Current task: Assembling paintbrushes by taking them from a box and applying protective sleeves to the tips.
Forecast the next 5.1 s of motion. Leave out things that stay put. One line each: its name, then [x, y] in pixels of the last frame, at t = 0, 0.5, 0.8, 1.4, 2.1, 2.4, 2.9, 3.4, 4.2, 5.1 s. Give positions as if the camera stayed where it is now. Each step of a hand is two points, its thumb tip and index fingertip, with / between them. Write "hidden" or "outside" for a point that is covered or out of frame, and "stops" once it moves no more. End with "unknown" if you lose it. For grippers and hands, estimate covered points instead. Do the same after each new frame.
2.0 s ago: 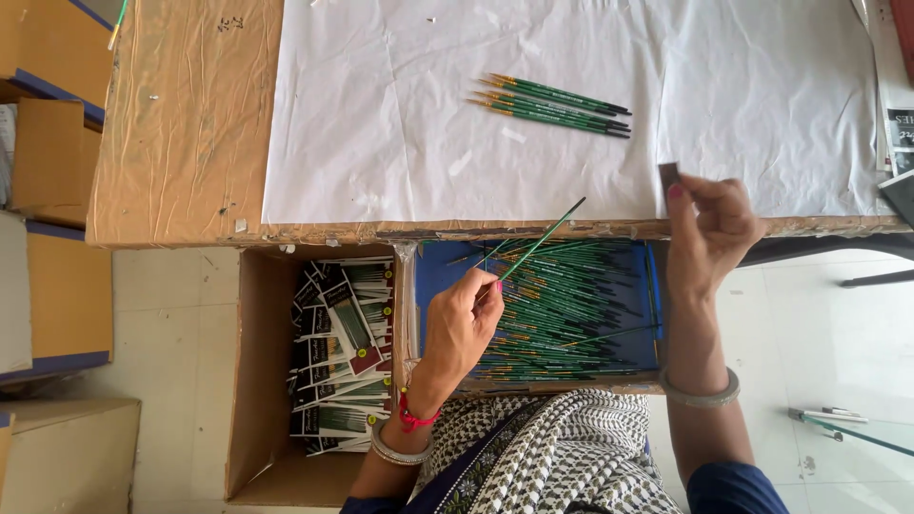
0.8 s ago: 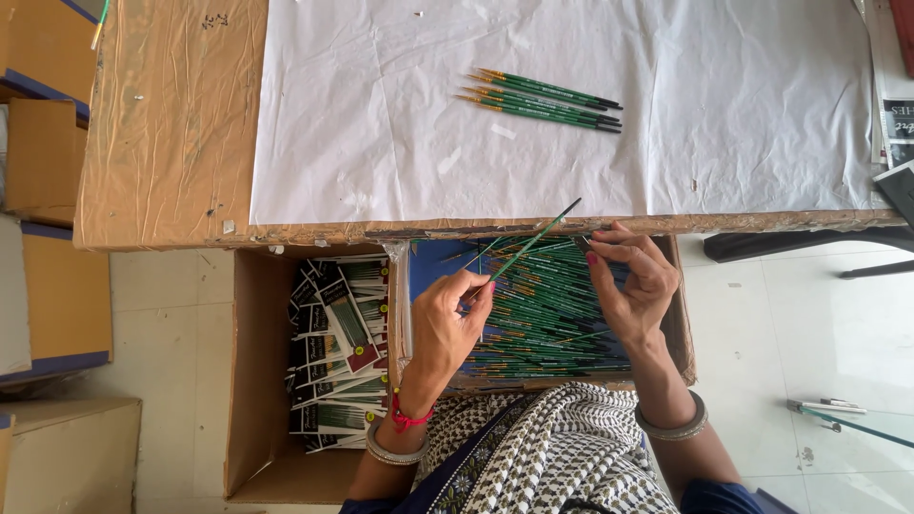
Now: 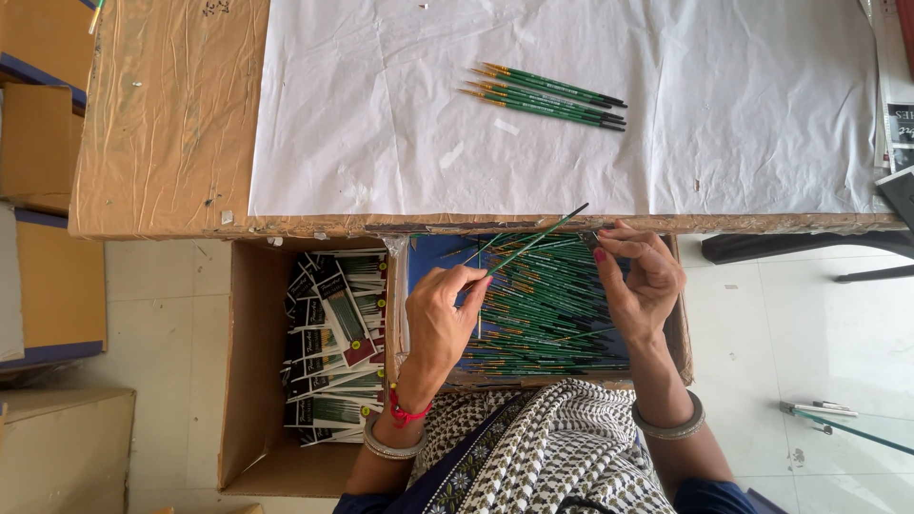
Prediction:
small metal blade: [593, 238] [704, 125] [648, 153] [671, 165] [665, 229] [648, 241] [563, 214] [532, 215] [532, 214] [652, 124]
green paintbrush: hidden hidden [557, 109] [556, 117] [558, 205] [554, 208] [551, 209] [543, 215] [541, 219] hidden
left hand: [489, 280]/[479, 275] [497, 119]/[499, 110] [497, 93]/[492, 103] [492, 103]/[491, 109] [499, 247]/[497, 231] [498, 254]/[497, 241] [507, 260]/[504, 253] [509, 266]/[504, 264] [511, 272]/[505, 271] [504, 207]/[502, 189]
right hand: [598, 250]/[601, 242] [717, 139]/[723, 123] [665, 168]/[663, 157] [689, 178]/[688, 164] [679, 241]/[685, 233] [658, 252]/[665, 240] [577, 224]/[573, 211] [546, 228]/[539, 214] [546, 225]/[541, 211] [661, 135]/[664, 125]

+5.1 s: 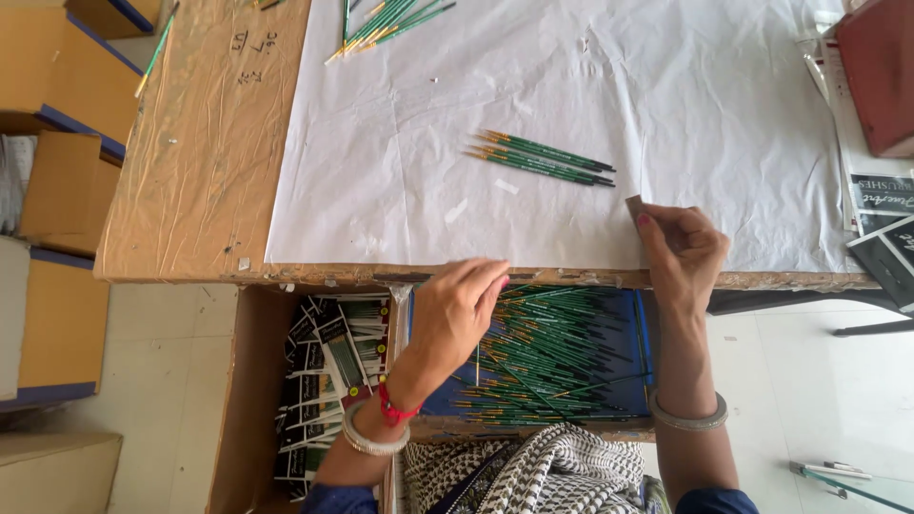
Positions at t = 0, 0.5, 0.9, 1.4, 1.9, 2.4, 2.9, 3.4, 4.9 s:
small metal blade: [636, 207] [641, 209] [657, 202] [656, 217] [652, 217] [651, 217] [650, 217] [650, 216] [647, 210]
green paintbrush: hidden hidden [560, 211] [540, 278] [540, 278] [543, 279] [541, 279] hidden hidden
left hand: [503, 279]/[501, 262] [480, 149]/[478, 159] [489, 212]/[490, 206] [496, 319]/[491, 306] [499, 317]/[493, 306] [495, 312]/[487, 306] [492, 310]/[484, 304] [517, 317]/[502, 290] [487, 313]/[482, 299]
right hand: [644, 217]/[646, 208] [650, 220]/[654, 208] [662, 216]/[666, 204] [662, 226]/[665, 218] [661, 228]/[662, 218] [658, 229]/[662, 219] [658, 228]/[662, 218] stops

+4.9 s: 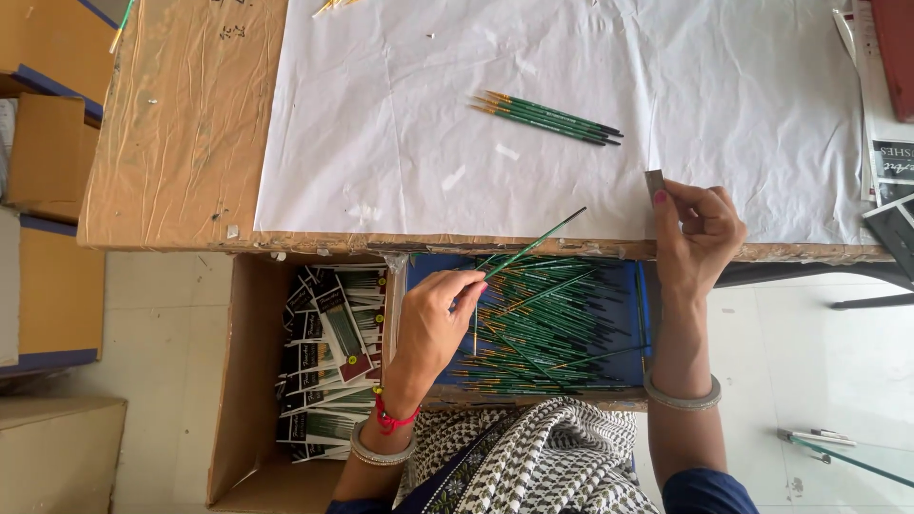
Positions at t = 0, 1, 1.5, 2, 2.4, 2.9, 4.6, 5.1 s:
small metal blade: [654, 181] [523, 264] [520, 261] [510, 274] [609, 258] [551, 363] hidden hidden
green paintbrush: [533, 244] [542, 250] [539, 252] [534, 254] [540, 262] [541, 272] hidden hidden
left hand: [483, 286]/[479, 272] [503, 296]/[497, 291] [502, 301]/[497, 296] [501, 300]/[495, 296] [490, 296]/[482, 291] [484, 302]/[474, 294] [478, 204]/[467, 198] [484, 182]/[477, 175]
right hand: [662, 195]/[666, 183] [536, 276]/[532, 262] [532, 277]/[527, 265] [526, 281]/[521, 268] [614, 269]/[617, 262] [563, 367]/[559, 363] unknown

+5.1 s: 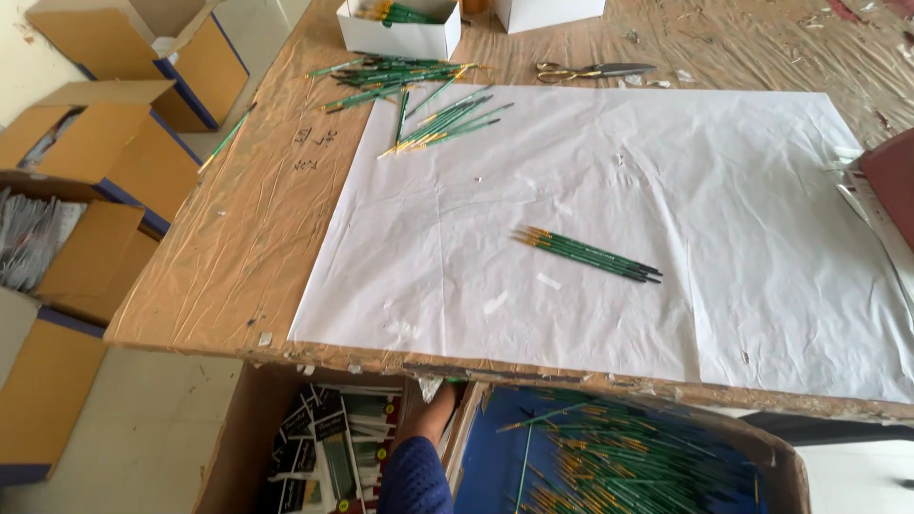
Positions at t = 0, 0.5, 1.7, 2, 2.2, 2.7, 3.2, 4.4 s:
small metal blade: hidden outside outside outside outside outside outside [640, 482]
green paintbrush: hidden hidden hidden hidden hidden hidden [579, 452] [588, 500]
left hand: [490, 293]/[485, 287] [466, 398]/[468, 384] [451, 416]/[438, 406] [558, 317]/[561, 310] [575, 256]/[577, 262] [584, 247]/[582, 258] [562, 476]/[565, 457] outside/[547, 501]

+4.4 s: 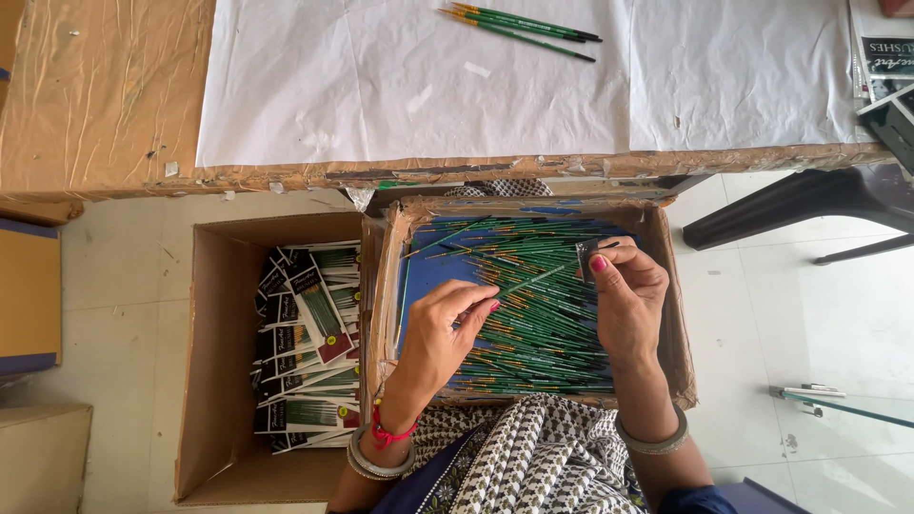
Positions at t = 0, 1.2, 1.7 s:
small metal blade: [587, 257] [598, 273] [517, 336]
green paintbrush: [536, 280] [525, 209] [534, 213]
left hand: [495, 303]/[496, 288] [472, 254]/[471, 242] [473, 248]/[469, 237]
right hand: [596, 261]/[596, 259] [606, 279]/[604, 279] [527, 341]/[526, 346]

